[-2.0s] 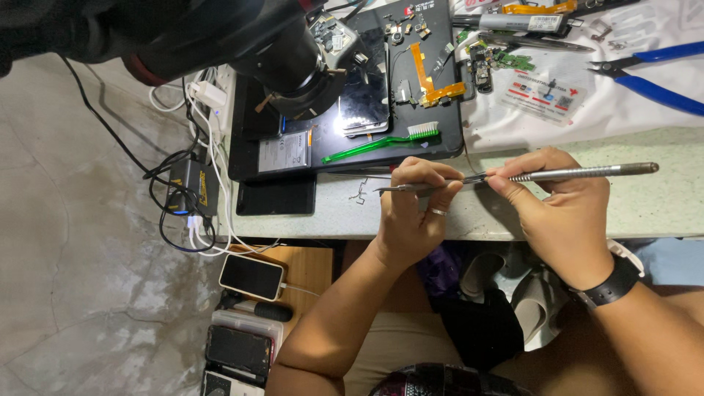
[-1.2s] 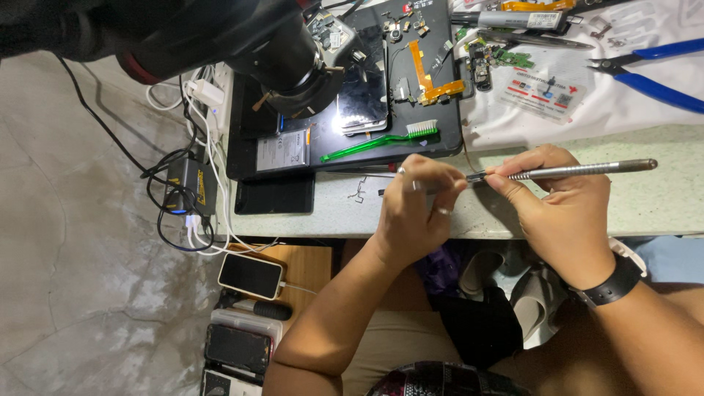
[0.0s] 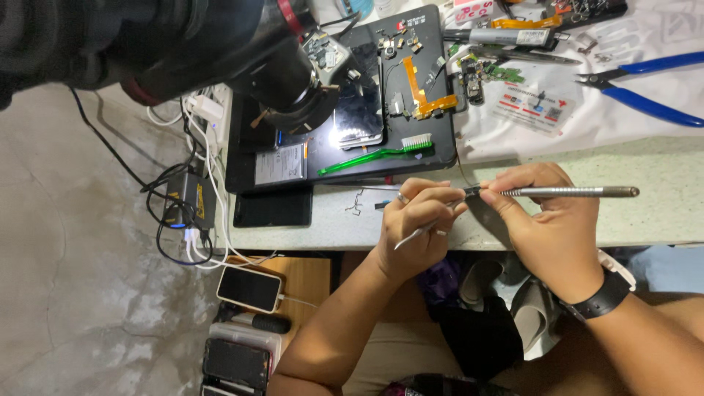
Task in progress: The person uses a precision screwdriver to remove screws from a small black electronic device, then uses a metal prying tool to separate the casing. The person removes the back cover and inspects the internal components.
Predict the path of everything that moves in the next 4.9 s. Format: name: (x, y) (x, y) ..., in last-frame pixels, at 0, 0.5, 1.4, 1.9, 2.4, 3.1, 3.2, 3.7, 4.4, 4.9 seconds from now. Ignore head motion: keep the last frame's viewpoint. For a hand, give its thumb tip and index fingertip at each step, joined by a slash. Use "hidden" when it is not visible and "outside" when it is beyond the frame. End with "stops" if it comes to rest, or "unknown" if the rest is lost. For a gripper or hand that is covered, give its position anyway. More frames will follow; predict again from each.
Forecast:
silver ridged-handle precision knife: (559, 191) (562, 191) (556, 194) (554, 197) (548, 207) (551, 209) (550, 207) (547, 211) (545, 198) (548, 171)
thin metal prying tool: (424, 228) (426, 222) (436, 162) (430, 153) (434, 204) (412, 215) (415, 202) (415, 207) stops
left hand: (466, 204)/(444, 207) (471, 202)/(449, 204) (461, 182)/(447, 162) (462, 176)/(443, 157) (458, 199)/(448, 193) (446, 202)/(432, 204) (445, 201)/(431, 198) (448, 201)/(433, 199) stops
right hand: (486, 193)/(497, 188) (491, 194)/(500, 189) (489, 191)/(498, 188) (488, 194)/(496, 190) (485, 200)/(492, 196) (487, 200)/(494, 198) (487, 200)/(494, 198) (476, 201)/(483, 201) (481, 193)/(480, 197) (488, 175)/(486, 189)

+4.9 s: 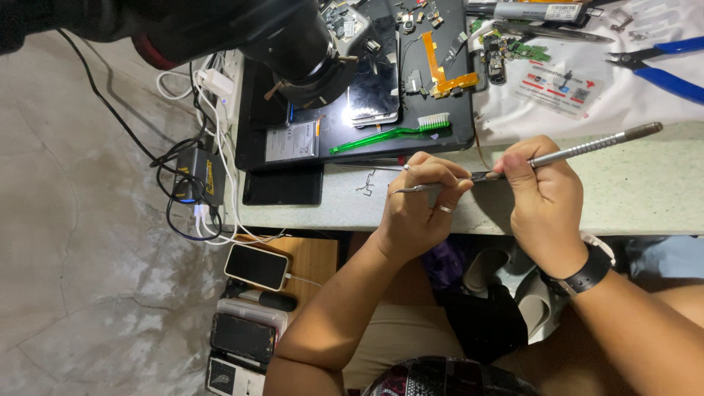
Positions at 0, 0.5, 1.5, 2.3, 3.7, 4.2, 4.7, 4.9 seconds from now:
silver ridged-handle precision knife: (574, 151) (575, 142) (571, 136) (572, 140) (550, 155) (553, 156) (538, 162) (541, 162)
thin metal prying tool: (426, 187) (430, 199) (437, 180) (439, 141) (436, 157) (433, 133) (437, 151) (429, 187)
left hand: (469, 180)/(449, 178) (472, 187)/(452, 182) (473, 176)/(457, 172) (467, 161)/(449, 142) (461, 170)/(447, 155) (464, 159)/(444, 137) (462, 165)/(444, 150) (455, 178)/(447, 176)
right hand: (509, 153)/(505, 169) (510, 146)/(505, 166) (506, 144)/(503, 165) (509, 144)/(504, 165) (491, 150)/(495, 166) (492, 152)/(497, 169) (480, 157)/(489, 168) (480, 158)/(488, 171)

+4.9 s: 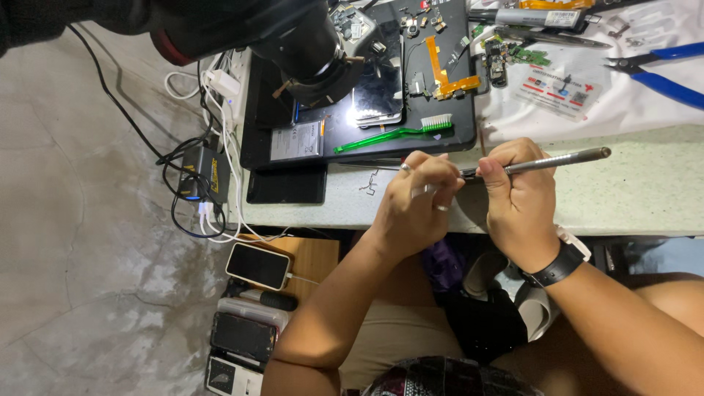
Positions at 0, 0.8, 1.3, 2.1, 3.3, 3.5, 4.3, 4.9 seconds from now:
silver ridged-handle precision knife: (541, 164) (576, 168) (578, 161) (560, 162) (560, 158) stops
thin metal prying tool: (431, 187) (445, 159) (449, 128) (452, 193) (444, 134) (444, 138) (439, 189) (432, 130)
black phone frame with orange ribbon cable: (471, 174) (493, 170) (493, 168) (488, 173) (485, 175) (483, 173) (479, 170) (477, 171)
left hand: (457, 179)/(449, 176) (480, 167)/(463, 154) (478, 153)/(461, 133) (481, 180)/(473, 178) (474, 160)/(458, 142) (475, 159)/(459, 143) (464, 176)/(460, 173) (463, 155)/(447, 137)
right hand: (482, 159)/(490, 172) (512, 156)/(521, 170) (513, 151)/(521, 170) (498, 155)/(507, 168) (496, 154)/(505, 169) (494, 154)/(505, 166) stops

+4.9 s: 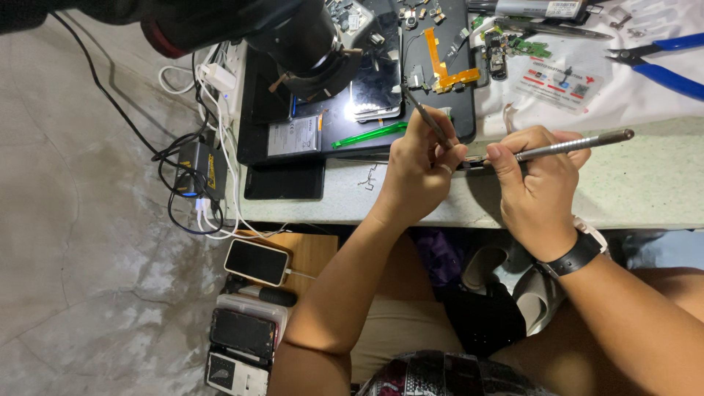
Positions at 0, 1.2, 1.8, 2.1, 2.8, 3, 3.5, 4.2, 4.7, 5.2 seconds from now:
silver ridged-handle precision knife: (556, 148) (554, 149) (555, 149) (550, 151) (550, 151) (546, 160) stops
thin metal prying tool: (431, 123) (407, 172) (429, 167) (439, 152) (432, 134) (433, 137) (369, 168) (400, 172) (395, 175) (389, 207)
left hand: (462, 148)/(446, 130) (449, 168)/(432, 165) (458, 166)/(449, 161) (463, 161)/(454, 148) (464, 153)/(448, 139) (465, 152)/(450, 141) (414, 166)/(395, 163) (443, 172)/(425, 171) (443, 177)/(425, 173) (437, 195)/(422, 196)

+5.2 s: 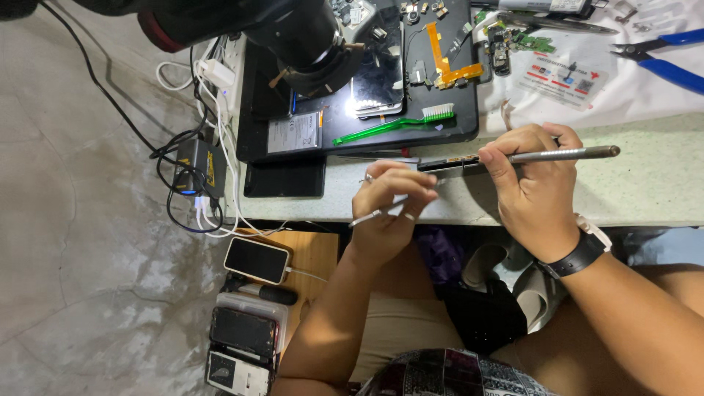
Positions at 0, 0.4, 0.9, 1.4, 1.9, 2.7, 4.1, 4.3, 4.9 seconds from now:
silver ridged-handle precision knife: (546, 156) (544, 158) (545, 158) (536, 168) (530, 173) (614, 142) (643, 138) (636, 138) (642, 130)
thin metal prying tool: (391, 206) (381, 183) (378, 161) (383, 148) (397, 164) (436, 149) (438, 137) stops
black phone frame with orange ribbon cable: (476, 162) (477, 160) (476, 160) (472, 166) (469, 167) (495, 155) (503, 160) stops
left hand: (439, 194)/(424, 195) (416, 176)/(394, 162) (412, 165)/(380, 138) (412, 155)/(385, 129) (424, 163)/(397, 145) (466, 152)/(449, 130) (464, 151)/(449, 129) (466, 151)/(450, 128) (469, 149)/(449, 124)
right hand: (483, 150)/(492, 158) (483, 151)/(492, 157) (482, 151)/(493, 156) (477, 161)/(490, 166) (472, 165)/(484, 166) (534, 134)/(535, 149) (561, 133)/(553, 157) (556, 138)/(554, 157) (565, 128)/(558, 145)

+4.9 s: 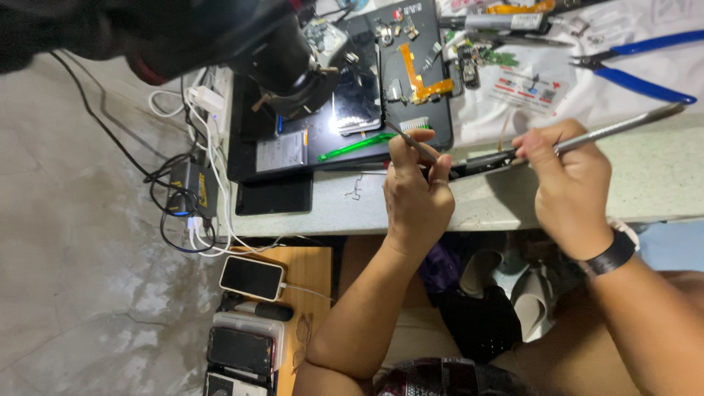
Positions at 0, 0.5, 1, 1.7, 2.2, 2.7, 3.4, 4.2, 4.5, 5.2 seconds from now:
silver ridged-handle precision knife: (596, 134) (632, 94) (657, 47) (562, 60) (564, 76) stops
thin metal prying tool: (418, 146) (418, 151) (428, 156) (424, 153) (425, 155) (426, 155) (430, 152) (432, 156) (428, 182) (437, 256)
left hand: (445, 158)/(424, 136) (447, 155)/(424, 137) (452, 157)/(432, 141) (451, 155)/(431, 138) (453, 154)/(431, 140) (454, 155)/(431, 141) (456, 160)/(436, 140) (460, 164)/(443, 144) (455, 177)/(444, 166) (461, 201)/(452, 220)
right hand: (531, 135)/(527, 151) (609, 81)/(594, 100) (641, 34)/(638, 46) (562, 71)/(587, 63) (518, 176)/(521, 149) (515, 190)/(519, 156) (544, 193)/(525, 174) (542, 160)/(556, 145) (542, 167)/(553, 151) (530, 174)/(526, 118)

